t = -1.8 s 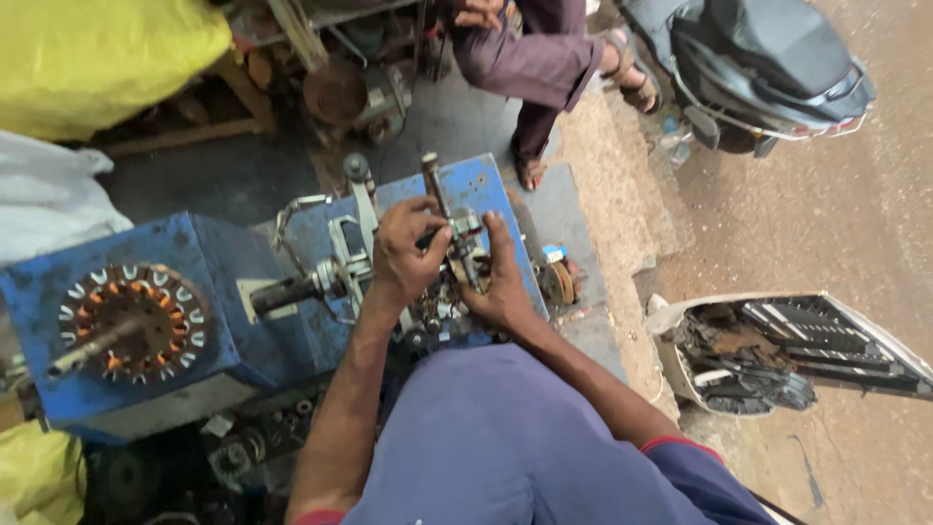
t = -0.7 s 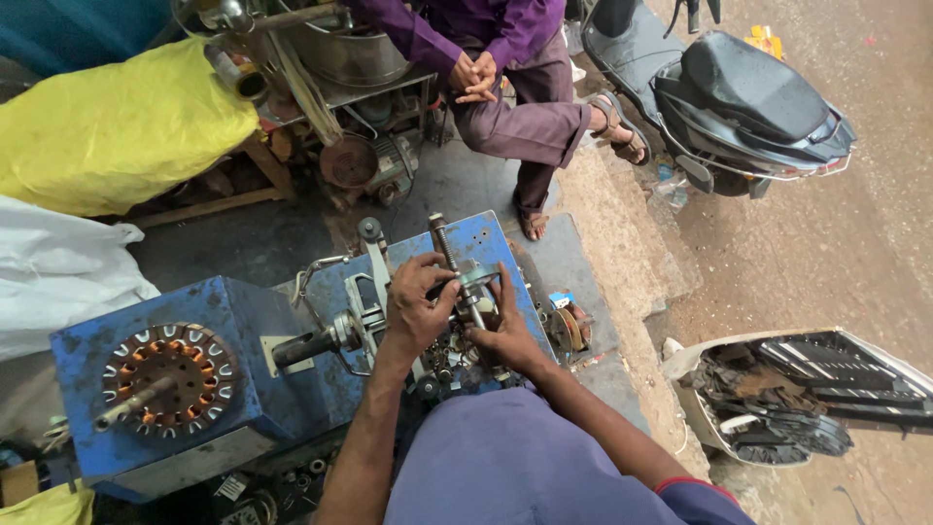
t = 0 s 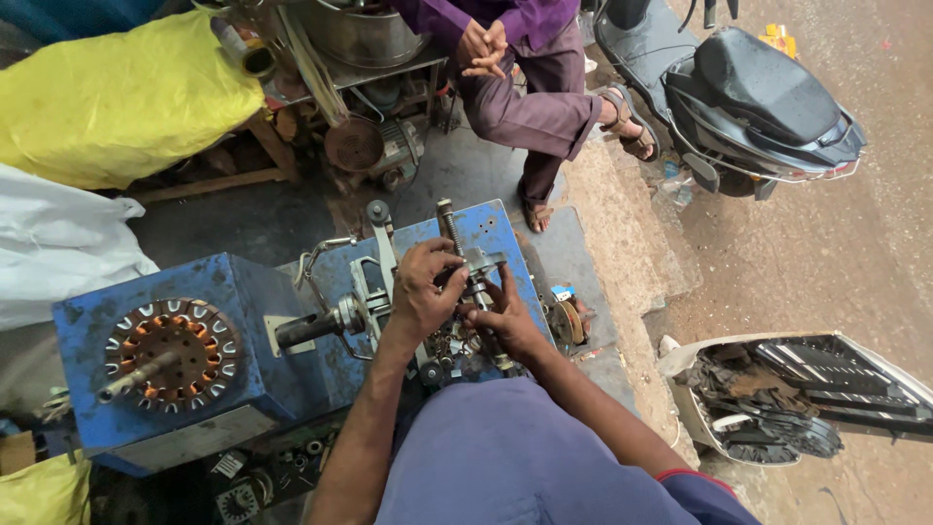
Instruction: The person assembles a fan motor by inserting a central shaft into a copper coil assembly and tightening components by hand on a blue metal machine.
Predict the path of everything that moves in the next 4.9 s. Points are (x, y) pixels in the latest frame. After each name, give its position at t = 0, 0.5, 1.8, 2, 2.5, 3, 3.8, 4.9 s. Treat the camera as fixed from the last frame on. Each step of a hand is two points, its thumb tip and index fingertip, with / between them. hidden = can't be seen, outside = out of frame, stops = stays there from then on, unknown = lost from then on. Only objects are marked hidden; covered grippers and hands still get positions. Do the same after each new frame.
left hand: (462, 272)/(457, 261) (465, 273)/(458, 256) (418, 253)/(404, 232) (448, 276)/(436, 248) (451, 282)/(443, 261) (446, 281)/(437, 259) (443, 289)/(436, 265) (447, 289)/(440, 264)
right hand: (473, 316)/(505, 257) (472, 320)/(511, 248) (479, 304)/(519, 236) (478, 313)/(518, 243) (480, 314)/(520, 244) (474, 308)/(514, 241) (475, 277)/(475, 249) (472, 318)/(502, 252)

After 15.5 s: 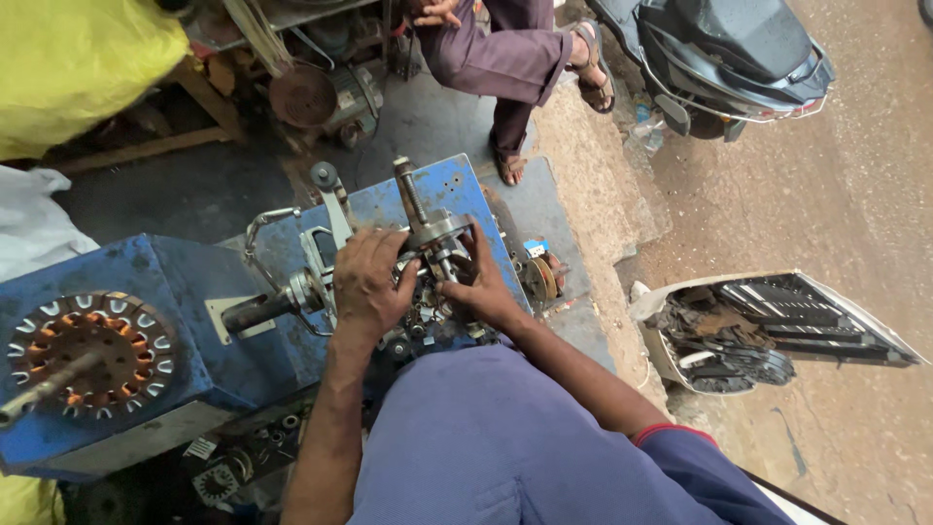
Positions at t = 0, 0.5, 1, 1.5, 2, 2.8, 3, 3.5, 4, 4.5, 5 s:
left hand: (415, 263)/(403, 231) (446, 242)/(440, 220) (448, 247)/(440, 226) (447, 246)/(437, 227) (446, 245)/(437, 225) (448, 241)/(434, 222) stops

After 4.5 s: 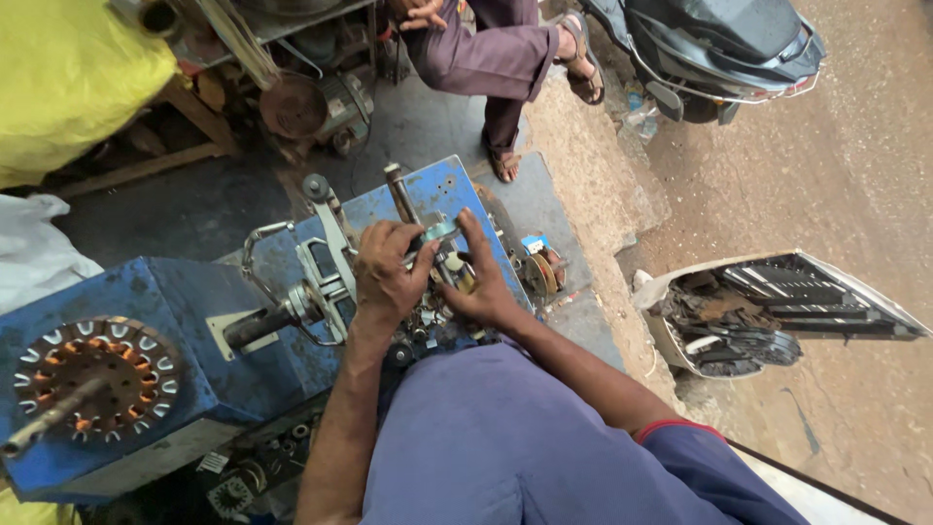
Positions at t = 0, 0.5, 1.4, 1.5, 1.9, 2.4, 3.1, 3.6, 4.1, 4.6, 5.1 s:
right hand: (441, 286)/(465, 214) (439, 296)/(453, 225) (442, 287)/(475, 217) (442, 290)/(477, 217) (441, 292)/(462, 223) (444, 293)/(478, 220) (446, 294)/(450, 241) (446, 294)/(454, 241) (446, 294)/(458, 239) (443, 294)/(442, 235) (442, 293)/(448, 232)

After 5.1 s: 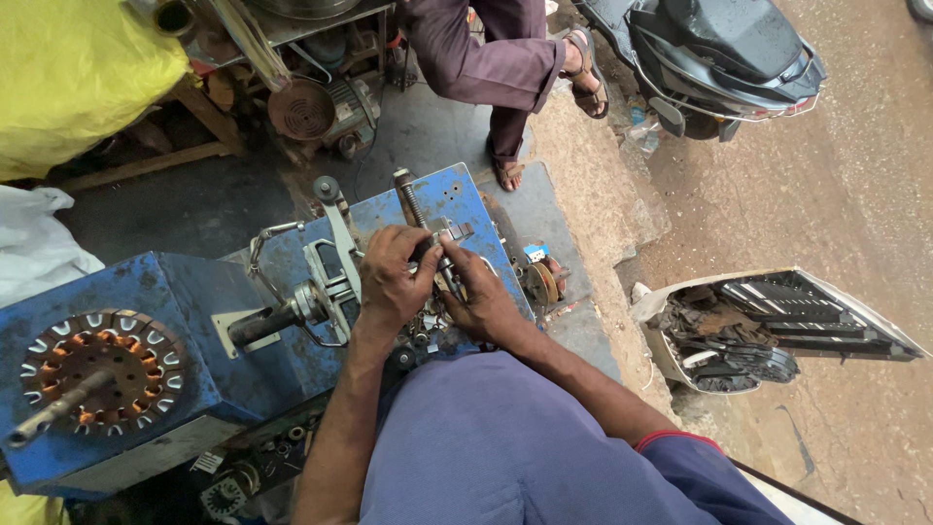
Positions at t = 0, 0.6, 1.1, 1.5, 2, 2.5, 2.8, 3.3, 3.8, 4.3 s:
left hand: (439, 249)/(427, 234) (435, 252)/(424, 241) (401, 239)/(410, 225) (416, 244)/(419, 235) (417, 239)/(417, 230) (419, 240)/(417, 224) (407, 241)/(405, 217) (422, 240)/(416, 221) (426, 237)/(412, 220) (431, 239)/(413, 223)
right hand: (445, 294)/(453, 233) (444, 296)/(471, 230) (449, 288)/(474, 222) (451, 295)/(491, 225) (447, 292)/(486, 220) (443, 294)/(477, 229) (448, 293)/(485, 220) (444, 294)/(467, 232) (441, 292)/(479, 220) (441, 292)/(474, 221)

